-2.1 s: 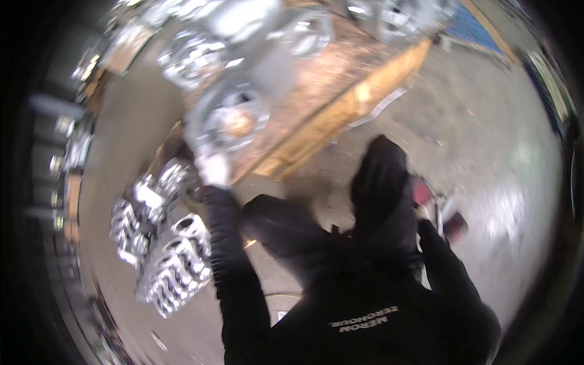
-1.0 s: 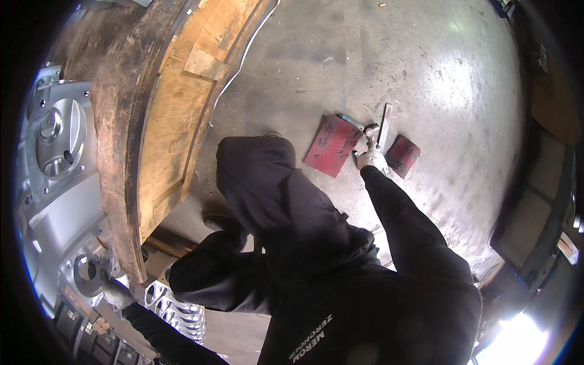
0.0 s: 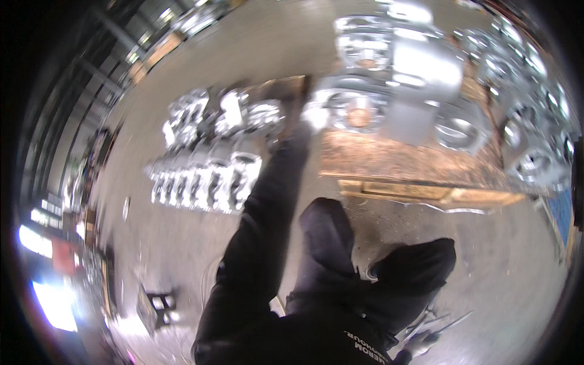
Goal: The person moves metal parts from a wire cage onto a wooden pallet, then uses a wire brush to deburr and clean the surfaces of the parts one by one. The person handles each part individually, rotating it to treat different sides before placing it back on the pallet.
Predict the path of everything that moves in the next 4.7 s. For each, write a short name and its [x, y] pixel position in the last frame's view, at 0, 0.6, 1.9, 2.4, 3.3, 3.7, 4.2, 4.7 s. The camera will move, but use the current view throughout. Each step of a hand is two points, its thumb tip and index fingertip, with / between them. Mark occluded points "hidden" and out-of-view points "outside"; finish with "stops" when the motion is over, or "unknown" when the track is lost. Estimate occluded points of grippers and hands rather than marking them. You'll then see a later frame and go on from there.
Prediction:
large silver metal casting: [411, 102] [407, 109] [422, 112] [411, 114] [416, 109] stops
metal file with green and black handle: [445, 328] [451, 150] [463, 122] [467, 141] [478, 130] [476, 150] [495, 161] [485, 147]
left hand: [328, 114]/[327, 106] [328, 125]/[317, 118] [464, 88]/[453, 77] [462, 101]/[447, 89] [428, 39]/[411, 35] [422, 41]/[406, 37] [418, 33]/[402, 33] [407, 29]/[386, 30]
right hand: [429, 333]/[439, 333] [447, 176]/[459, 157] [451, 142]/[462, 125] [459, 161]/[474, 142] [471, 151]/[477, 141] [467, 176]/[482, 157] [487, 179]/[489, 173] [492, 168]/[491, 164]

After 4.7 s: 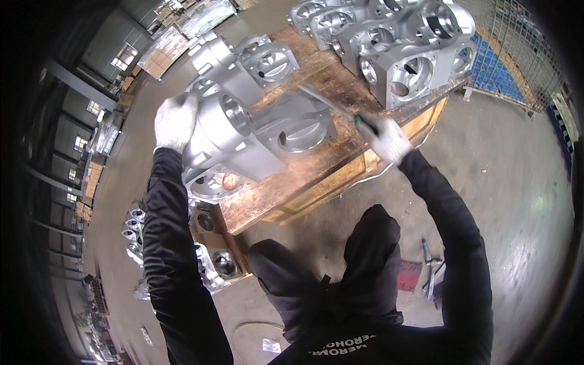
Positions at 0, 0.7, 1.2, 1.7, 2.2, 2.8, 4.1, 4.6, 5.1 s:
large silver metal casting: [248, 141] [246, 144] [251, 143] [252, 149] [244, 153] [246, 145] [247, 151] [245, 148] [247, 154]
metal file with green and black handle: [342, 111] [343, 117] [327, 95] [329, 100] [305, 138] [260, 160] [260, 125] [262, 131] [253, 136]
left hand: [195, 89]/[191, 97] [192, 91]/[188, 102] [194, 107]/[195, 112] [192, 135]/[196, 130] [190, 117]/[192, 121] [194, 91]/[191, 104] [177, 132]/[178, 132] [171, 119]/[175, 113] [177, 109]/[182, 106]
right hand: [361, 123]/[362, 119] [357, 128]/[356, 120] [346, 110]/[346, 102] [341, 113]/[340, 105] [318, 155]/[317, 133] [256, 178]/[263, 161] [283, 142]/[270, 124] [296, 153]/[279, 129] [277, 161]/[269, 139]

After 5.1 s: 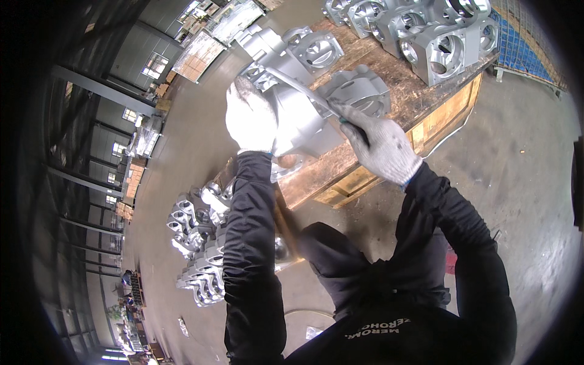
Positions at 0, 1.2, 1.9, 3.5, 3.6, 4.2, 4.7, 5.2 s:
large silver metal casting: [310, 123] [307, 119] [303, 119] [300, 119] [299, 119] [294, 117] [283, 156] [306, 173]
metal file with green and black handle: [319, 100] [317, 117] [320, 126] [314, 90] [307, 88] [338, 113] [310, 99] [310, 163]
left hand: [243, 82]/[244, 83] [240, 67]/[237, 69] [231, 81]/[222, 78] [239, 67]/[245, 74] [239, 66]/[245, 74] [245, 101]/[237, 99] [305, 174]/[306, 163] [349, 217]/[339, 208]
right hand: [342, 121]/[334, 103] [322, 146]/[322, 126] [330, 132]/[320, 133] [340, 108]/[326, 85] [337, 106]/[323, 84] [358, 144]/[352, 118] [328, 101]/[331, 88] [322, 156]/[322, 135]

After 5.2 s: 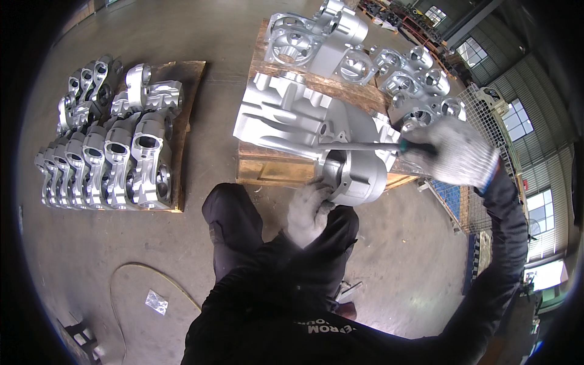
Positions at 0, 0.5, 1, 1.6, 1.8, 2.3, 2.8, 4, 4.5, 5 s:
large silver metal casting: [324, 141] [321, 133] [325, 132] [333, 121] [324, 108] [324, 97] [320, 101] [331, 119] [326, 114] [326, 114]
metal file with green and black handle: [379, 146] [360, 153] [374, 157] [378, 111] [368, 91] [381, 65] [353, 78] [368, 122] [360, 139] [343, 128]
left hand: [333, 202]/[330, 189] [329, 192]/[331, 181] [329, 191]/[329, 179] [352, 145]/[352, 137] [349, 119]/[348, 115] [354, 69]/[345, 74] [232, 65]/[230, 71] [252, 108]/[248, 108] [240, 131]/[232, 115] [308, 187]/[307, 171]
right hand: [409, 155]/[406, 142] [393, 163]/[391, 149] [401, 158]/[405, 154] [409, 126]/[414, 120] [400, 106]/[407, 101] [403, 75]/[410, 73] [381, 93]/[381, 84] [386, 148]/[393, 141] [368, 160]/[379, 149] [349, 154]/[360, 143]

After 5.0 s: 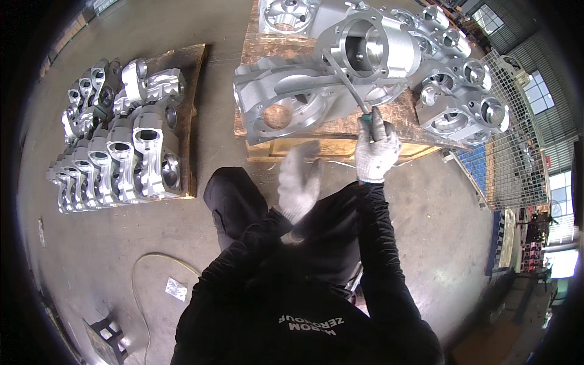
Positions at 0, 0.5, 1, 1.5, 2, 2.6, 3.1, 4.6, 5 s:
metal file with green and black handle: [354, 94] [346, 116] [332, 120] [346, 127] [362, 120] [389, 104] [384, 111] [369, 95] [283, 60]
left hand: [315, 164]/[313, 147] [316, 152]/[314, 139] [333, 108]/[337, 120] [345, 112]/[346, 116] [363, 107]/[364, 126] [362, 76]/[369, 102] [362, 83]/[373, 113] [342, 71]/[364, 102] [197, 135]/[222, 139]
right hand: [363, 123]/[375, 110] [342, 140]/[349, 128] [336, 160]/[347, 147] [347, 164]/[356, 151] [373, 157]/[378, 150] [401, 118]/[406, 121] [400, 129]/[406, 131] [414, 128]/[401, 93] [308, 56]/[306, 55]

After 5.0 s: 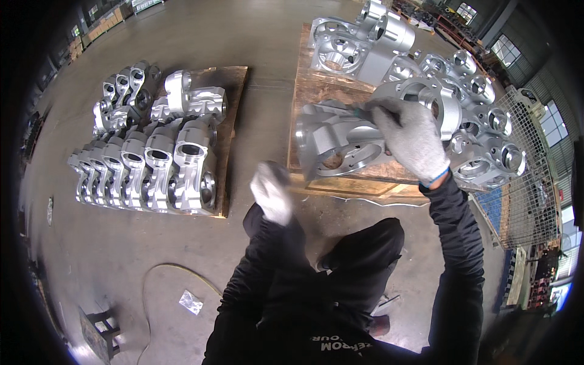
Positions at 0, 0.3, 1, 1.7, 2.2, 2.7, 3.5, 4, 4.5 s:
metal file with green and black handle: [354, 110] [338, 109] [312, 116] [313, 122] [332, 117] [325, 135] [334, 153] [380, 108] [371, 94]
left hand: [259, 164]/[280, 171] [255, 159]/[258, 160] [259, 159]/[266, 161] [258, 160]/[261, 158] [253, 160]/[254, 159] [248, 158]/[253, 157] [241, 162]/[248, 163] [253, 159]/[261, 161] [248, 161]/[255, 161]
right hand: [377, 111]/[372, 108] [349, 103]/[352, 121] [328, 120]/[321, 111] [349, 121]/[330, 112] [371, 109]/[353, 102] [362, 127]/[345, 119] [375, 161]/[354, 154] [403, 119]/[398, 105] [374, 94]/[383, 100]

